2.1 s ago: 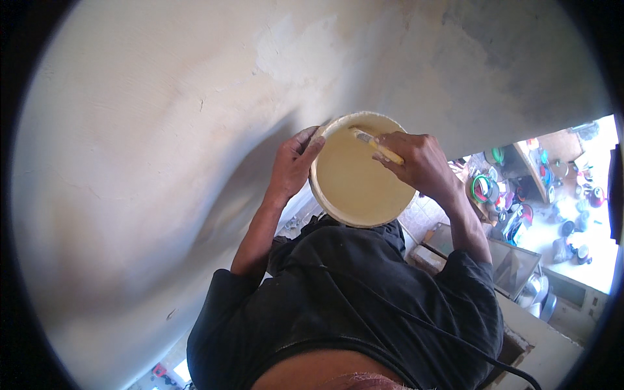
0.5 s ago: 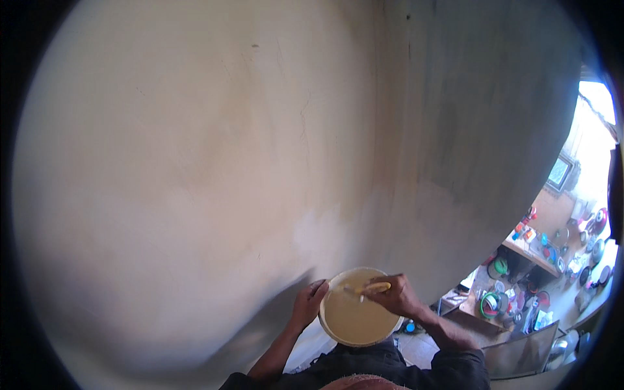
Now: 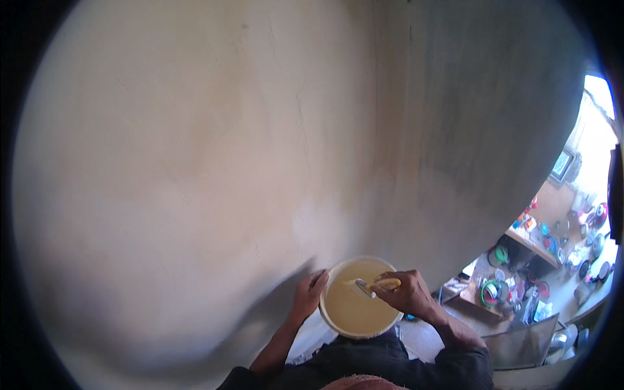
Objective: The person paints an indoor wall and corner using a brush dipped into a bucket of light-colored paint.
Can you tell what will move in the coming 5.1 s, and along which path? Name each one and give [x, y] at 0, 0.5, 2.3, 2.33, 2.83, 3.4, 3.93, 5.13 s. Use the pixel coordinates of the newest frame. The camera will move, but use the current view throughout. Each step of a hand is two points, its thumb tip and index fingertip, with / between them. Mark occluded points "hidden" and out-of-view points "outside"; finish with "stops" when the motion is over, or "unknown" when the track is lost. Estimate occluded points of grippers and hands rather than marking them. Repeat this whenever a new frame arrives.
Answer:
yellow-handled paintbrush: [372, 287] [374, 255] [386, 271] [387, 272] [377, 278] [436, 148] outside [411, 14]
left hand: [326, 276]/[326, 272] [326, 262]/[330, 259] [326, 277]/[329, 273] [327, 277]/[330, 273] [331, 278]/[333, 274] [328, 279]/[329, 274] stops
right hand: [376, 290]/[379, 280] [380, 266]/[382, 254] [389, 282]/[391, 272] [389, 284]/[391, 274] [380, 277]/[382, 274] [465, 159]/[456, 154] outside [439, 17]/[433, 19]

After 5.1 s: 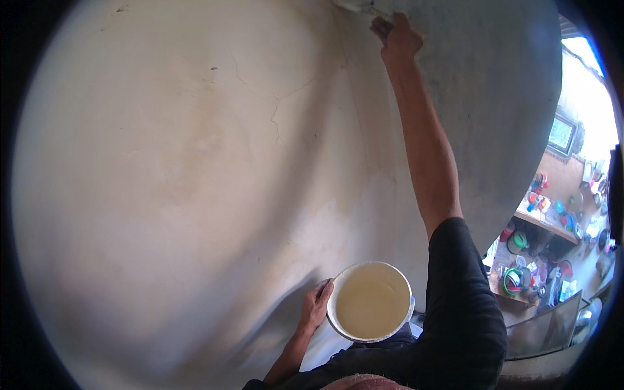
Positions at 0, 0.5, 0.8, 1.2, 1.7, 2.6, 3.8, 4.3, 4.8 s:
yellow-handled paintbrush: [375, 11] [401, 66] [400, 80] [400, 94] [404, 63] [407, 135] [408, 263] [378, 290] [380, 288]
right hand: [402, 8]/[398, 11] [410, 48]/[410, 59] outside [413, 91]/[409, 91] [412, 51]/[410, 65] [410, 124]/[409, 136] [418, 256]/[420, 249] [382, 296]/[381, 286] [386, 294]/[384, 286]

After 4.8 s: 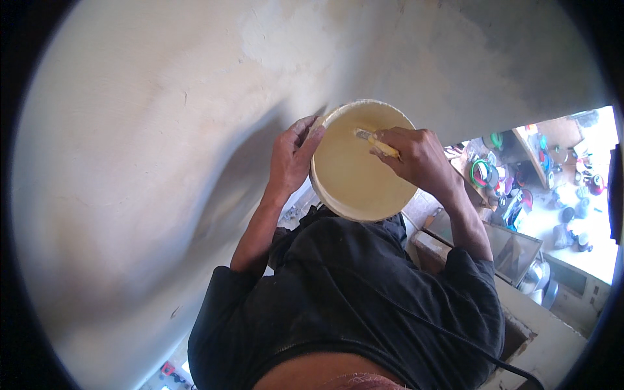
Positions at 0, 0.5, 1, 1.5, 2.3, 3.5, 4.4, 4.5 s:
yellow-handled paintbrush: [374, 142] [386, 163] [393, 137] [376, 170] [386, 155] [373, 173] [393, 146] [427, 104]
right hand: [382, 152]/[379, 141] [387, 166]/[390, 156] [399, 153]/[401, 135] [378, 169]/[378, 163] [397, 157]/[399, 148] [391, 169]/[390, 162] [413, 132]/[406, 133] [454, 100]/[444, 101]

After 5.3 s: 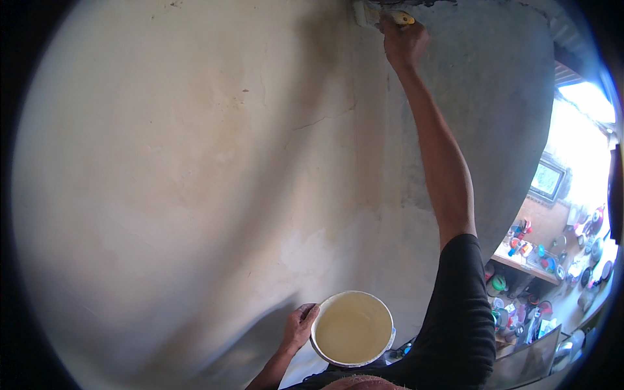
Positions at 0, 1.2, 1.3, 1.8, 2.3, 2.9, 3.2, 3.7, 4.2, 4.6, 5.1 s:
yellow-handled paintbrush: [385, 16] [415, 22] [414, 21] [385, 17] [400, 20] [365, 20] [412, 31] [381, 29] [421, 43] [384, 31] [387, 271]
right hand: [380, 15]/[392, 19] [407, 20]/[417, 23] [401, 19]/[412, 24] [380, 15]/[394, 19] [402, 17]/[399, 20] [384, 14]/[382, 18] [407, 25]/[405, 32] [388, 27]/[390, 30] [413, 39]/[419, 45] [389, 30]/[386, 31] [391, 270]/[389, 260]

